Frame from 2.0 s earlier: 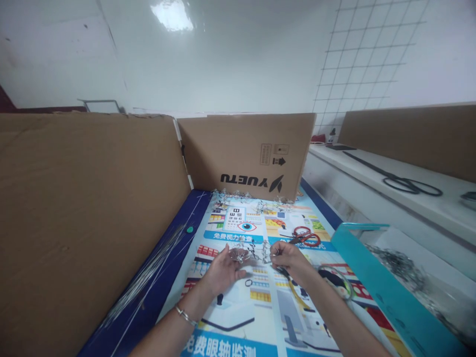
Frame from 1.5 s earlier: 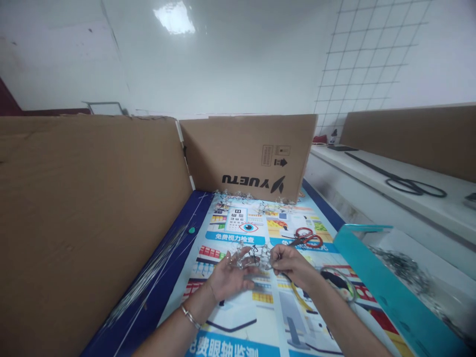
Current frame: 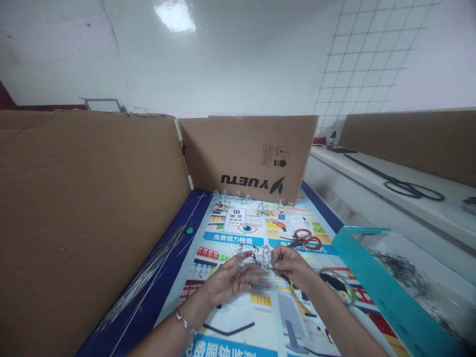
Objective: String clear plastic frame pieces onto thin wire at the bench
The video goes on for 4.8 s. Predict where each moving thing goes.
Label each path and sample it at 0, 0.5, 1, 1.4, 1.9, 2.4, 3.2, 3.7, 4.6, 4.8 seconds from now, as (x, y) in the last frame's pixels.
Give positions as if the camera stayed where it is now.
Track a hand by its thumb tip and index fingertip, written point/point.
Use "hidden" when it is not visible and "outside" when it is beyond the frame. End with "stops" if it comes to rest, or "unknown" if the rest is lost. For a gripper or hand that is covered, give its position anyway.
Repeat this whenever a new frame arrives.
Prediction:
left hand: (241, 265)/(250, 255) (242, 267)/(247, 260) (240, 260)/(248, 256) (245, 264)/(242, 247) (234, 257)/(231, 247) (226, 246)/(234, 245) (230, 251)/(233, 248) (231, 251)/(233, 249) (234, 258)/(233, 252) (234, 259)/(232, 251)

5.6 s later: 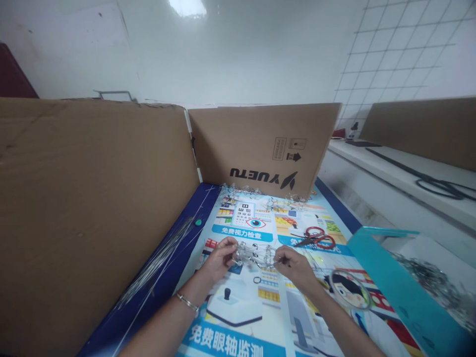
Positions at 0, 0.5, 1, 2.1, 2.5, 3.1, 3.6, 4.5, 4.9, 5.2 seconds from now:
left hand: (236, 247)/(234, 245) (236, 247)/(234, 246) (236, 249)/(236, 248) (238, 258)/(236, 254) (238, 256)/(233, 250) (239, 254)/(233, 250) (234, 254)/(232, 253) (232, 255)/(236, 260) (237, 254)/(241, 256) (237, 252)/(240, 255)
right hand: (276, 263)/(277, 264) (274, 267)/(275, 264) (276, 265)/(276, 263) (278, 263)/(277, 261) (276, 263)/(277, 265) (278, 265)/(274, 267) (277, 263)/(269, 267) (279, 265)/(270, 271) (278, 259)/(269, 263) (278, 257)/(267, 260)

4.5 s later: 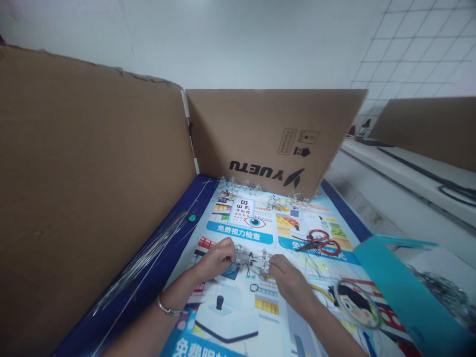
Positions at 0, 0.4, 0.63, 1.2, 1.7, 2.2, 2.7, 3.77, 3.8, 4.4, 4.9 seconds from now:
wire strand of clear plastic pieces: (251, 262) (254, 259) (253, 258) (242, 245) (250, 236) (246, 235) (247, 234) (248, 236) (248, 236) (246, 236) (242, 235)
left hand: (227, 259)/(231, 265) (232, 257)/(237, 261) (233, 256)/(236, 260) (227, 245)/(230, 242) (240, 233)/(239, 232) (233, 230)/(228, 227) (234, 230)/(231, 227) (239, 235)/(235, 231) (239, 235)/(235, 232) (236, 233)/(232, 230) (229, 228)/(225, 225)
right hand: (279, 272)/(269, 279) (278, 266)/(268, 271) (279, 264)/(267, 267) (261, 254)/(252, 248) (265, 247)/(260, 241) (267, 246)/(261, 240) (268, 246)/(263, 240) (266, 249)/(261, 243) (266, 249)/(261, 242) (264, 249)/(257, 239) (262, 244)/(258, 237)

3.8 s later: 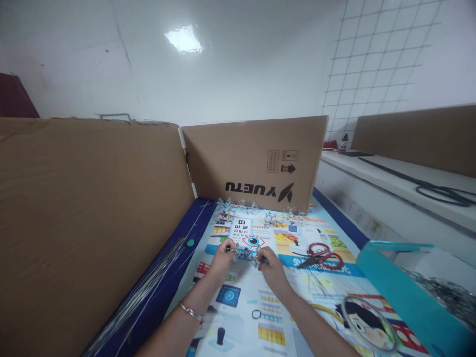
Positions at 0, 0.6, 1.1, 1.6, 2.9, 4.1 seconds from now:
left hand: (237, 255)/(232, 253) (234, 254)/(230, 251) (227, 249)/(223, 247) (226, 251)/(225, 249) (243, 264)/(247, 244) (240, 254)/(242, 252)
right hand: (265, 269)/(260, 262) (263, 269)/(256, 258) (261, 263)/(257, 256) (262, 265)/(258, 259) (266, 265)/(259, 248) (258, 261)/(254, 243)

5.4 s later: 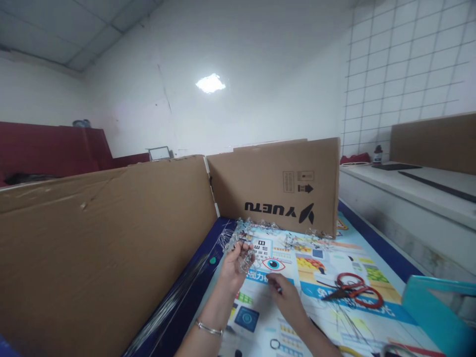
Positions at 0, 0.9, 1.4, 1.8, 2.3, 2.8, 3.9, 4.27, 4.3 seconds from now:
wire strand of clear plastic pieces: (241, 249) (255, 265) (254, 265) (255, 267) (258, 262) (264, 262) (274, 254) stops
left hand: (240, 244)/(242, 245) (254, 253)/(255, 259) (251, 251)/(254, 250) (249, 249)/(253, 253) (255, 253)/(255, 249) (257, 256)/(258, 248) (257, 256)/(259, 242) (255, 257)/(256, 246) (255, 257)/(256, 247)
right hand: (271, 284)/(266, 278) (263, 285)/(261, 278) (262, 281)/(264, 275) (262, 286)/(261, 267) (271, 271)/(268, 265) (278, 263)/(274, 261) (297, 256)/(293, 255) (299, 260)/(298, 261) (300, 261)/(298, 261)

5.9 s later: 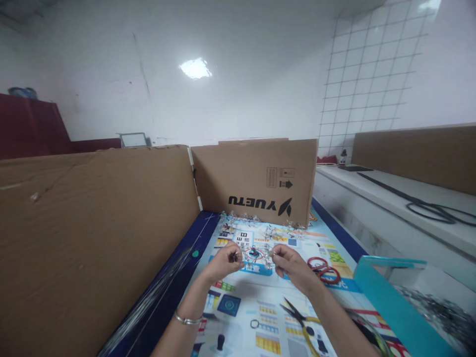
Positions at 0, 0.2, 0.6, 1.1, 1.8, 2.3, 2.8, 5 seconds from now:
wire strand of clear plastic pieces: (257, 255) (257, 254) (250, 262) (246, 265) (247, 266) (250, 252) (244, 229) (244, 235)
left hand: (243, 265)/(240, 264) (240, 263)/(237, 262) (232, 265)/(230, 264) (231, 267)/(230, 262) (232, 267)/(232, 261) (237, 248)/(233, 246) (233, 231)/(234, 229) (229, 239)/(228, 236)
right hand: (274, 256)/(273, 257) (276, 256)/(276, 257) (270, 265)/(270, 265) (264, 270)/(265, 268) (264, 265)/(264, 260) (269, 261)/(269, 259) (268, 263)/(266, 260) (265, 268)/(263, 269)

